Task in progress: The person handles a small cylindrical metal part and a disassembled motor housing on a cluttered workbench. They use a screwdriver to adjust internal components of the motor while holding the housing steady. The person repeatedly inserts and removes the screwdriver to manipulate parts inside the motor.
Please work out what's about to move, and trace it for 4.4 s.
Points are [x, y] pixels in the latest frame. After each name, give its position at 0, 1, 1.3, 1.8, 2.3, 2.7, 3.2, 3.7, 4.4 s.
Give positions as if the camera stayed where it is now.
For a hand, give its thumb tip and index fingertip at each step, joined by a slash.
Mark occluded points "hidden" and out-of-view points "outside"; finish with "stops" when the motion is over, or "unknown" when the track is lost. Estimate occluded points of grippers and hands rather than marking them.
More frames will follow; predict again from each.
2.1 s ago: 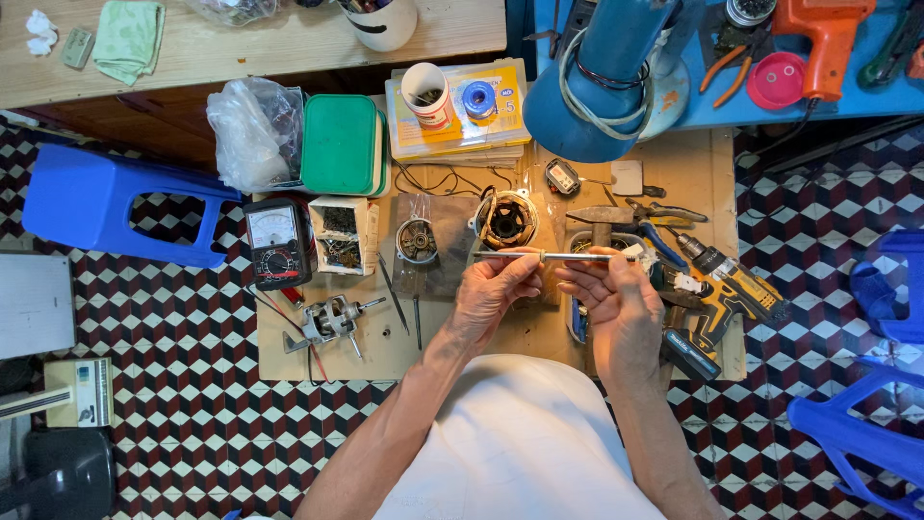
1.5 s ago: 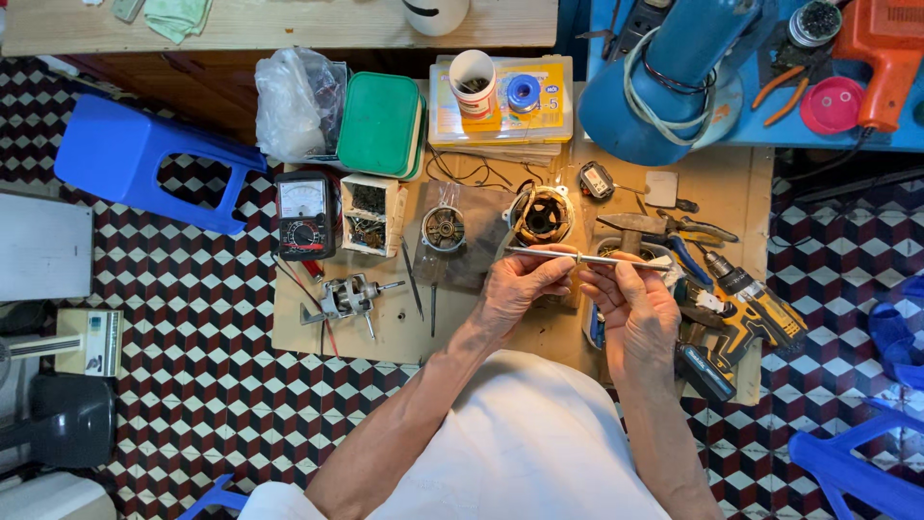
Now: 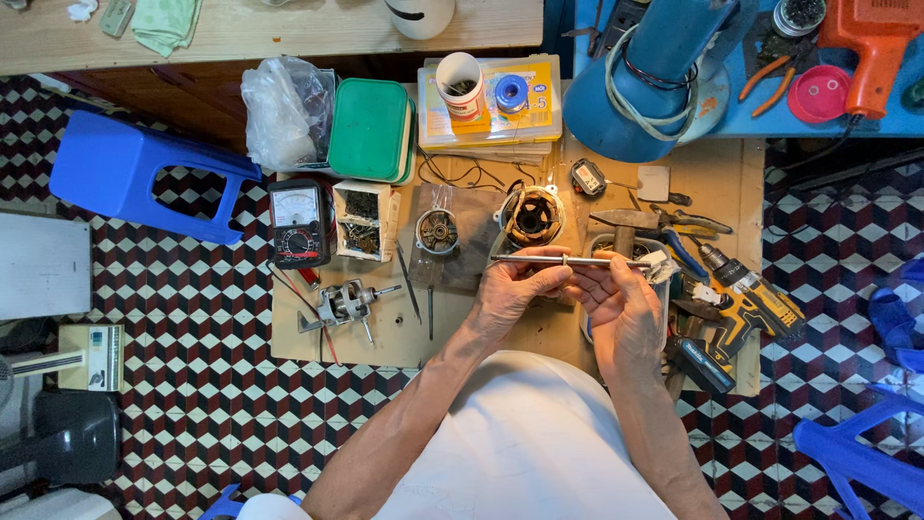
steel motor shaft: [572, 260] [600, 304] [567, 302] [570, 288] [564, 302] [558, 298] [559, 285] [556, 266] [580, 269]
small brass bushing: [564, 260] [513, 274] [509, 261] [517, 237] [518, 237] [520, 238] [548, 263] [563, 277] [578, 265]
left hand: [561, 273]/[565, 253] [502, 268]/[515, 255] [496, 252]/[506, 248] [504, 237]/[516, 226] [506, 228]/[515, 235] [510, 228]/[517, 227] [541, 256]/[548, 257] [542, 254]/[554, 254] [559, 256]/[583, 259]
right hand: [620, 264]/[602, 255] [590, 302]/[581, 279] [570, 319]/[561, 296] [588, 302]/[563, 293] [572, 318]/[561, 306] [560, 317]/[558, 298] [560, 298]/[558, 299] [578, 321]/[569, 313] [614, 292]/[581, 306]

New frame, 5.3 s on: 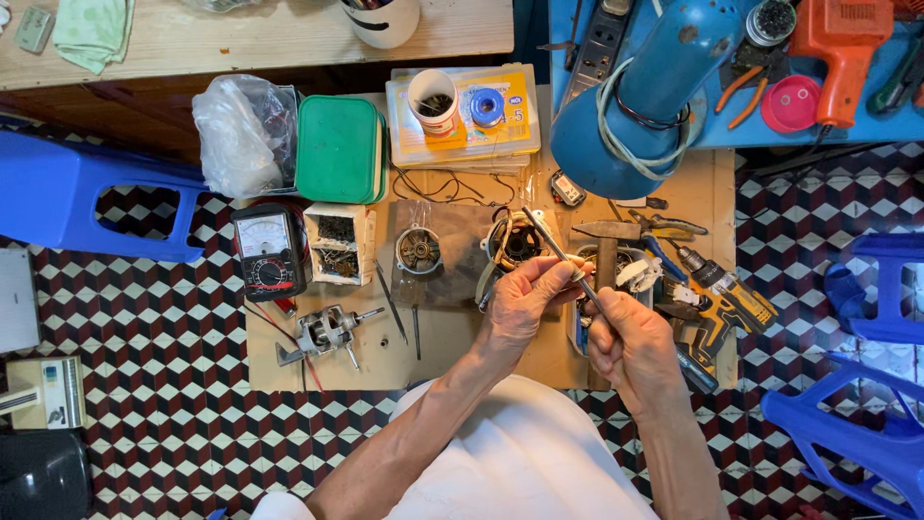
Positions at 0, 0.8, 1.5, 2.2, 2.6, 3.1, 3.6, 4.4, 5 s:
steel motor shaft: [575, 273] [578, 275] [573, 269] [573, 273] [578, 281] [560, 275] [554, 274] [529, 257] [544, 269]
small brass bushing: [577, 276] [581, 276] [578, 275] [575, 277] [575, 282] [569, 283] [543, 266] [508, 232] [532, 253]
left hand: [562, 268]/[579, 264] [567, 269]/[584, 265] [563, 264]/[577, 260] [560, 266]/[564, 257] [564, 282]/[568, 266] [537, 261]/[548, 261] [531, 256]/[541, 260] [500, 220]/[523, 231] [533, 246]/[543, 245]
right hand: [614, 293]/[595, 312] [607, 288]/[591, 307] [607, 298]/[584, 314] [615, 297]/[587, 315] [601, 291]/[583, 282] [569, 302]/[581, 279] [564, 301]/[576, 282] [624, 295]/[616, 287] [568, 296]/[552, 290]

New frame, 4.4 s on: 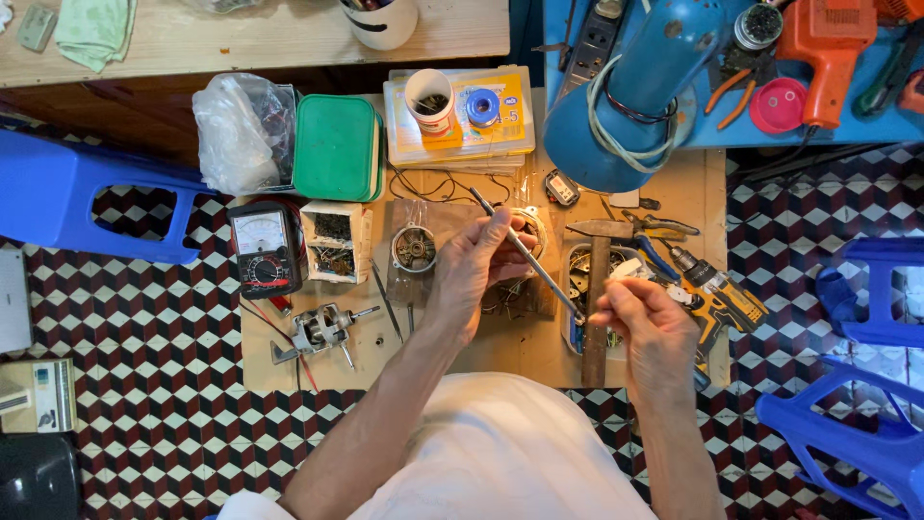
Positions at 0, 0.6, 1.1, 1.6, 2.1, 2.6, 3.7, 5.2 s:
steel motor shaft: [525, 253] [540, 266] [575, 275] [587, 278] [587, 286] [575, 320] [570, 319] [567, 311]
small brass bushing: [505, 228] [529, 250] [548, 274] [568, 299] [551, 283] [536, 269] [542, 278] [576, 320]
left hand: [498, 217]/[520, 228] [530, 243]/[539, 243] [526, 269]/[541, 263] [562, 312]/[565, 292] [539, 285]/[549, 284] [526, 269]/[534, 271] [529, 279]/[542, 272] [559, 323]/[571, 315]
right hand: [618, 292]/[610, 284] [564, 293]/[548, 288] [581, 305]/[568, 291] [581, 301]/[579, 289] [587, 311]/[579, 300] [590, 342]/[578, 336] [581, 342]/[574, 329] [574, 338]/[577, 330]

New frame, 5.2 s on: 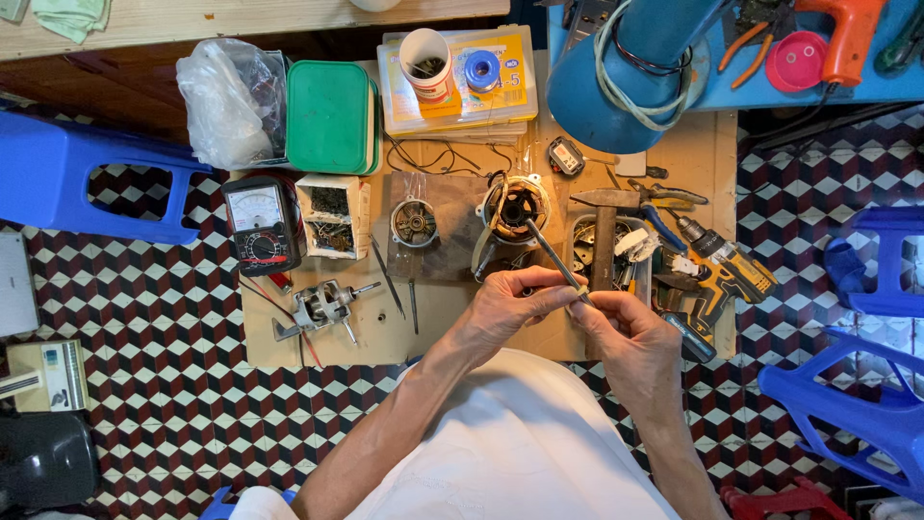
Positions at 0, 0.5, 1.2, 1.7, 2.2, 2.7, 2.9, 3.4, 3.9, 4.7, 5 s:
steel motor shaft: [573, 283] [561, 248] [545, 223] [531, 214] [527, 199] [567, 208] [566, 197] [571, 216] [578, 231] stops
small brass bushing: [582, 292] [538, 240] [524, 222] [507, 213] [519, 197] [573, 208] [575, 203] [523, 182] [524, 177] [519, 184] [522, 186]
left hand: [565, 296]/[576, 288] [524, 244]/[537, 252] [512, 222]/[526, 237] [499, 210]/[514, 225] [515, 195]/[524, 198] [571, 219]/[570, 204] [575, 212]/[574, 198] [524, 180]/[528, 178] [509, 171]/[526, 174] [509, 183]/[522, 177] [510, 181]/[523, 181]
right hand: [580, 310]/[583, 303] [579, 266]/[586, 252] [565, 220]/[567, 221] [550, 203]/[565, 211] [585, 207]/[571, 230] [602, 226]/[581, 236] [597, 222]/[575, 233] [597, 242]/[589, 247] [608, 258]/[598, 259] [610, 267]/[599, 264] [612, 269]/[604, 264]

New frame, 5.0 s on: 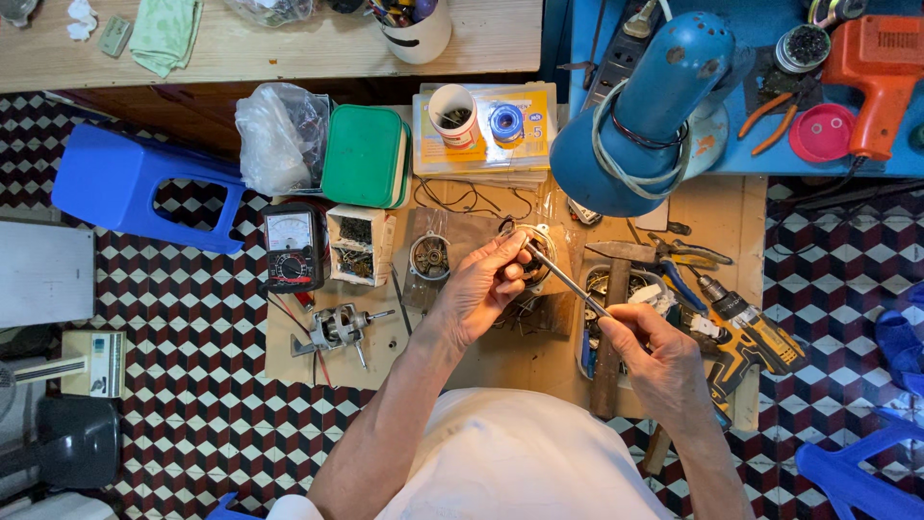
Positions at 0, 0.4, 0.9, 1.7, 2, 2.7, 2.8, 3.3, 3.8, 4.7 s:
steel motor shaft: [580, 293] [579, 298] [574, 298] [577, 271] [576, 273] [574, 289] [571, 287] [593, 299] [568, 301] [591, 307]
small brass bushing: [524, 241] [528, 242] [533, 245] [567, 259] [567, 260] [566, 280] [577, 296] [595, 313] [568, 299] [526, 250]
left hand: [513, 236]/[526, 236] [517, 238]/[527, 243] [525, 245]/[533, 246] [494, 230]/[528, 233] [501, 230]/[523, 229] [561, 290]/[564, 279] [566, 300]/[569, 288] [587, 327]/[590, 302] [558, 304]/[569, 289] [508, 252]/[523, 253]
right hand: [607, 330]/[602, 324] [601, 328]/[590, 329] [598, 320]/[578, 329] [602, 309]/[589, 309] [610, 308]/[587, 313] [606, 321]/[583, 321] [604, 319]/[583, 318] [613, 327]/[591, 332] [603, 328]/[580, 333] [623, 336]/[604, 335]

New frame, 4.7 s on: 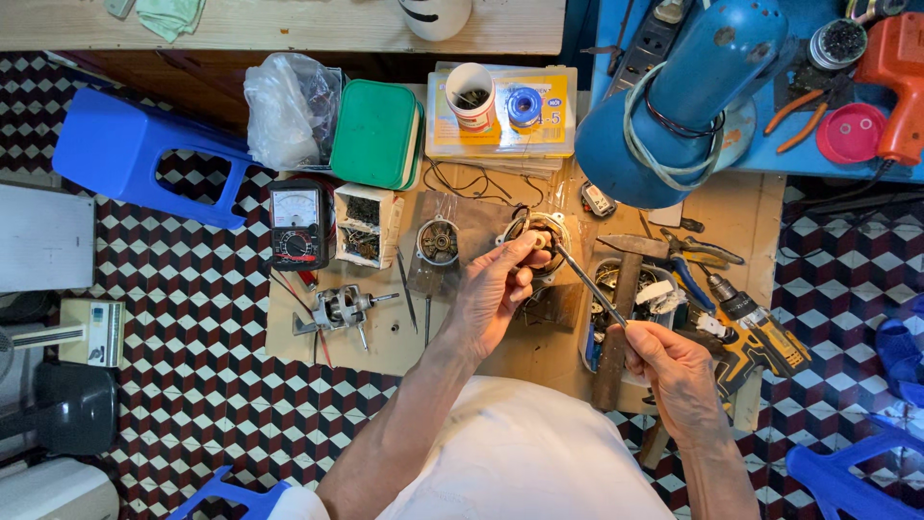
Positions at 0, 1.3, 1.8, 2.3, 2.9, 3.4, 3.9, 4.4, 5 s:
steel motor shaft: [603, 302] [578, 291] [604, 294] [581, 298] [584, 265] [586, 269] [575, 273] stops
small brass bushing: [543, 240] [573, 282] [525, 246] [526, 243] [586, 268] [592, 271] [578, 273] [580, 275] [571, 271]
left hand: [525, 242]/[539, 243] [565, 273]/[569, 277] [519, 241]/[537, 228] [517, 236]/[531, 227] [566, 259]/[578, 249] [573, 276]/[581, 260] [561, 275]/[570, 264] [565, 276]/[578, 264] [552, 270]/[561, 264]
right hand: [636, 332]/[616, 331] [608, 321]/[590, 325] [634, 328]/[621, 324] [612, 334]/[603, 328] [612, 291]/[587, 295] [615, 296]/[600, 287] [596, 298]/[605, 289] [614, 293]/[596, 311] [607, 305]/[607, 295]

